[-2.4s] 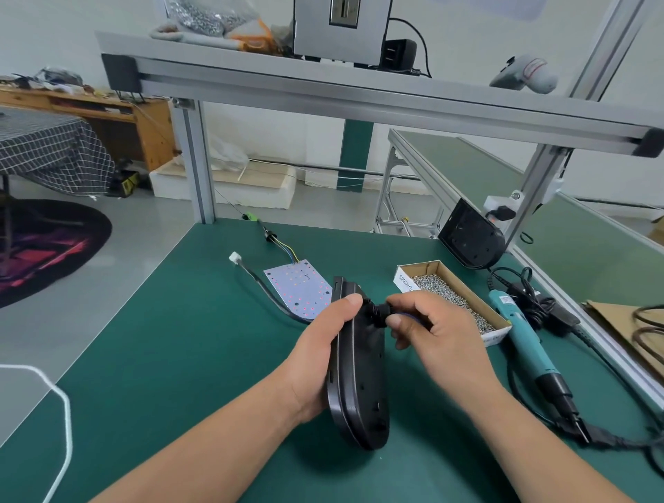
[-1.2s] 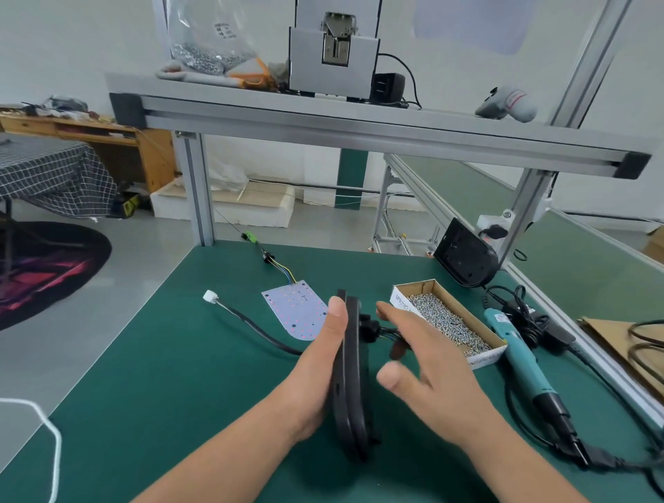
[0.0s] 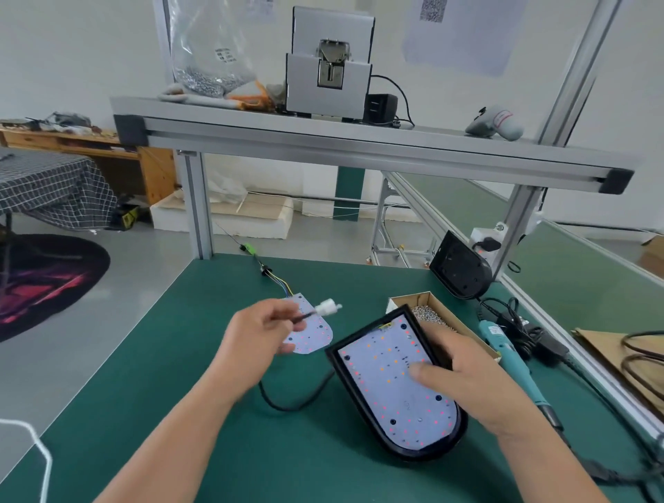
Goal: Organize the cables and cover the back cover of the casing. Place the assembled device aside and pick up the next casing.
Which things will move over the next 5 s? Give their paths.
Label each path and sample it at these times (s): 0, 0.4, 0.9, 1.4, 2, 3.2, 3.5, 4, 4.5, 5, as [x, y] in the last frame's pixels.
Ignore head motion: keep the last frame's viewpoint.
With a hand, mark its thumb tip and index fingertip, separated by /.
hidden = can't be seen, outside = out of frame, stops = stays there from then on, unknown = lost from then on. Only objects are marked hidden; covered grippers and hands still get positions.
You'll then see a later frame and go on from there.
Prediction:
black casing assembled with LED board and cable: [397, 384] [414, 401] [520, 361] outside outside [630, 320] stops
black plastic casing shell: [461, 267] [461, 267] [461, 267] [461, 267] [461, 267] [459, 266] [458, 266] [416, 267] [374, 373] [370, 397]
white LED circuit board with cable: [308, 327] [308, 327] [308, 327] [308, 327] [308, 327] [308, 327] [299, 319] [303, 326] [293, 333] [295, 343]
left hand: [280, 328]/[295, 313] [337, 341]/[341, 328] [302, 310]/[326, 315] [327, 321]/[340, 323] [320, 325]/[342, 331] [324, 331]/[331, 323] [300, 334]/[300, 326] [292, 346]/[286, 346] [300, 337]/[280, 332] [279, 349]/[278, 315]
right hand: [413, 367]/[393, 331] [402, 377]/[379, 350] [452, 346]/[436, 317] outside outside [483, 270]/[493, 266] [484, 275]/[492, 280] [451, 299]/[446, 282] [418, 393]/[420, 351] [389, 326]/[388, 320]

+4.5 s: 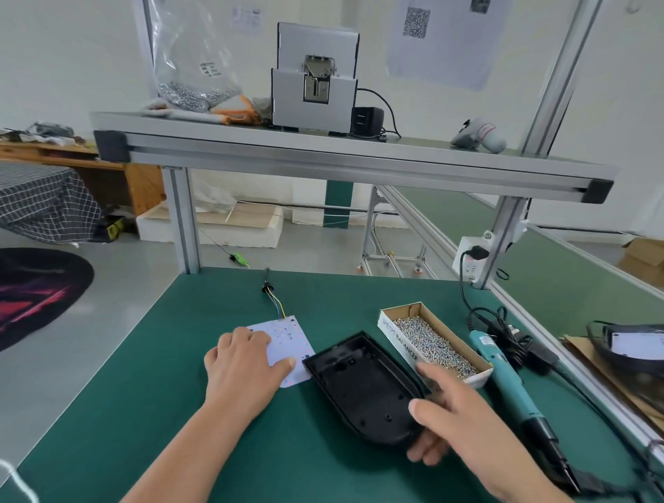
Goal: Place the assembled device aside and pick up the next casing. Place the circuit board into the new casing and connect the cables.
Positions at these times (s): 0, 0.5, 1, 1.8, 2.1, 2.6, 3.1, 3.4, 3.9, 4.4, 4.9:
black plastic casing shell: [367, 389] [364, 415] [364, 415] [364, 415] [364, 415] [364, 415] [364, 415] [364, 415] [364, 415] [364, 415] [372, 418]
white LED circuit board with cable: [283, 349] [285, 361] [282, 361] [286, 357] [275, 346] [260, 319] [221, 310] [244, 322] [298, 349] [311, 352] [319, 344]
left hand: [290, 354]/[270, 349] [269, 367]/[268, 331] [269, 368]/[283, 332] [285, 350]/[296, 340] [278, 342]/[291, 334] [262, 315]/[277, 305] [224, 305]/[234, 306] [252, 318]/[256, 320] [292, 341]/[307, 338] [302, 339]/[315, 331] [310, 332]/[319, 318]
right hand: [412, 410]/[413, 366] [381, 342]/[380, 335] [298, 318]/[304, 323] [349, 279]/[338, 247] [333, 289]/[335, 266] [303, 309]/[319, 316] [349, 310]/[346, 307] [403, 310]/[398, 305] [406, 317]/[397, 323] [368, 347]/[364, 351] [355, 351]/[353, 350]

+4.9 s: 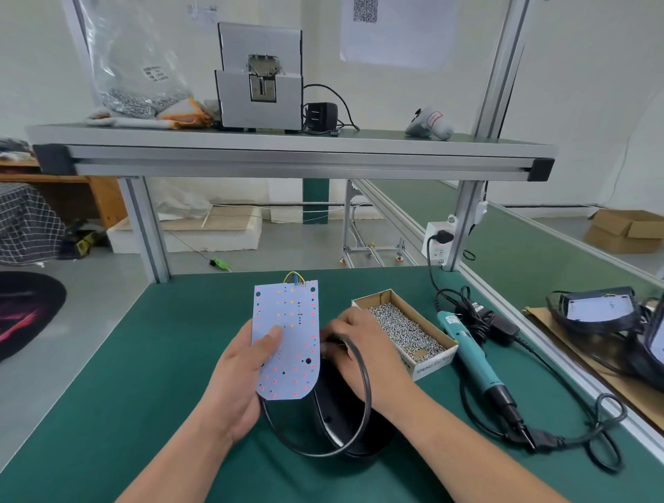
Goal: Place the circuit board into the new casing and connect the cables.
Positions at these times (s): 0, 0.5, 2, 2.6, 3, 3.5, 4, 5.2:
black plastic casing shell: [345, 404] [336, 415] [326, 379] [353, 374] [338, 397] [349, 372] [346, 372] [325, 379]
white LED circuit board with cable: [286, 339] [312, 351] [360, 351] [378, 335] [353, 354] [378, 333] [377, 335] [362, 345]
left hand: [277, 329]/[287, 314] [305, 339]/[311, 327] [266, 359]/[268, 366] [261, 323]/[253, 344] [294, 328]/[300, 323] [300, 342]/[296, 330] [313, 372]/[316, 335] [306, 341]/[316, 336]
right hand: [324, 343]/[323, 341] [338, 339]/[326, 321] [368, 317]/[351, 317] [383, 312]/[371, 308] [354, 323]/[338, 328] [383, 309]/[369, 303] [385, 311]/[367, 304] [367, 316]/[350, 320]

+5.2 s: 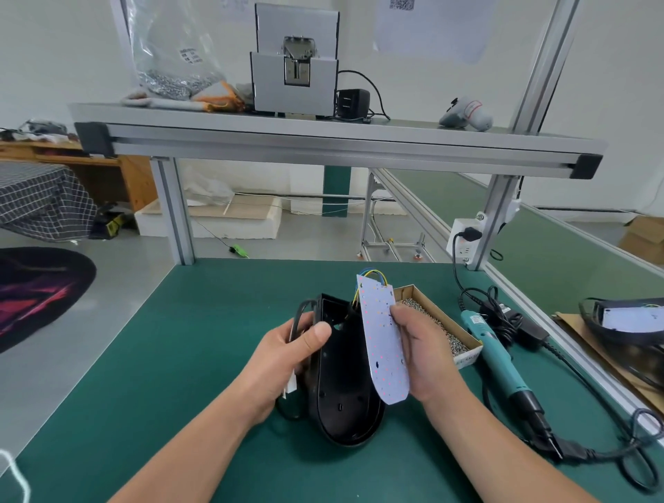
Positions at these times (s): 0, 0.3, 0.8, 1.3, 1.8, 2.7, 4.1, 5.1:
black plastic casing shell: [344, 369] [319, 354] [320, 347] [307, 340] [306, 333] [313, 335] [308, 329] [299, 329]
white LED circuit board with cable: [383, 338] [375, 356] [375, 378] [375, 375] [373, 376] [369, 384] [358, 383] [347, 368]
left hand: [329, 329]/[337, 326] [296, 311]/[297, 328] [296, 304]/[306, 306] [288, 300]/[290, 294] [291, 306]/[288, 288] [313, 311]/[305, 291] [310, 311]/[310, 288] [287, 300]/[291, 288]
right hand: [390, 310]/[373, 312] [386, 330]/[372, 308] [333, 310]/[335, 282] [310, 299]/[309, 292] [310, 295]/[304, 280] [315, 302]/[303, 294] [308, 292]/[297, 290] [333, 292]/[336, 266]

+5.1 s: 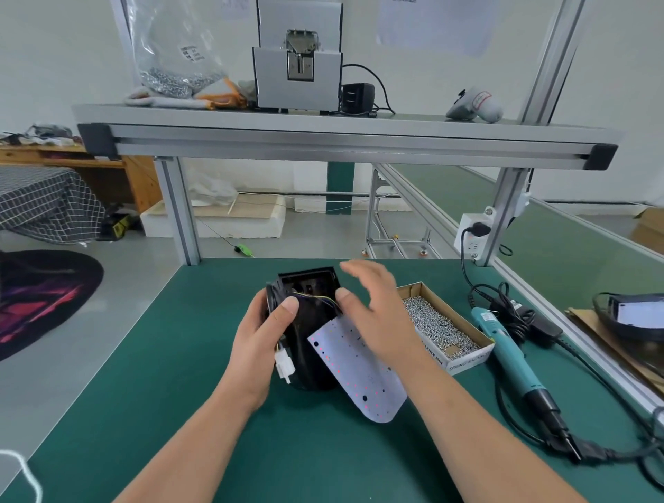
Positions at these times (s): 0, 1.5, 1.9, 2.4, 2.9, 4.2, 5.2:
black plastic casing shell: [307, 329] [348, 331] [384, 305] [382, 306] [358, 315] [368, 328] [352, 358]
white LED circuit board with cable: [357, 368] [364, 361] [381, 326] [376, 330] [358, 327] [367, 330] [352, 360]
left hand: [295, 300]/[298, 288] [316, 324]/[324, 312] [277, 297]/[274, 323] [333, 321]/[332, 300] [345, 341]/[338, 336] [337, 357]/[347, 346] [338, 340]/[342, 329]
right hand: [340, 291]/[343, 264] [353, 326]/[347, 308] [384, 300]/[382, 290] [383, 299]/[387, 294] [368, 300]/[387, 270] [384, 292]/[393, 286] [357, 309]/[354, 330]

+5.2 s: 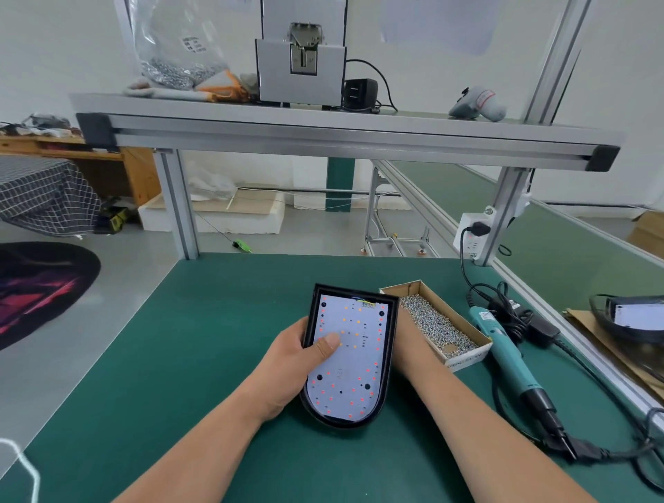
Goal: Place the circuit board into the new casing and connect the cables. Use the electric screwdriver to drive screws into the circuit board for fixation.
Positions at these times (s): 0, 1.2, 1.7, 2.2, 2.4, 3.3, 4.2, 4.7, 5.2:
black plastic casing shell: [350, 355] [343, 348] [346, 355] [346, 350] [358, 366] [378, 405] stops
white LED circuit board with cable: [350, 357] [343, 350] [346, 357] [346, 353] [356, 369] [375, 409] stops
teal electric screwdriver: [518, 372] [518, 372] [518, 372] [518, 372] [518, 372] [518, 372] [565, 356] [583, 337] [593, 335]
left hand: [337, 336]/[340, 325] [328, 324]/[333, 320] [331, 330]/[336, 327] [332, 326]/[336, 327] [319, 315]/[346, 331] [301, 317]/[306, 303] [433, 312]/[421, 325] [422, 324]/[427, 332] [427, 318]/[433, 330]
right hand: [356, 306]/[353, 327] [364, 294]/[356, 293] [364, 309]/[362, 338] [365, 306]/[365, 292] [371, 331]/[370, 315] [403, 329]/[401, 321] [516, 349]/[506, 341] [532, 327]/[512, 321] [541, 322]/[516, 318]

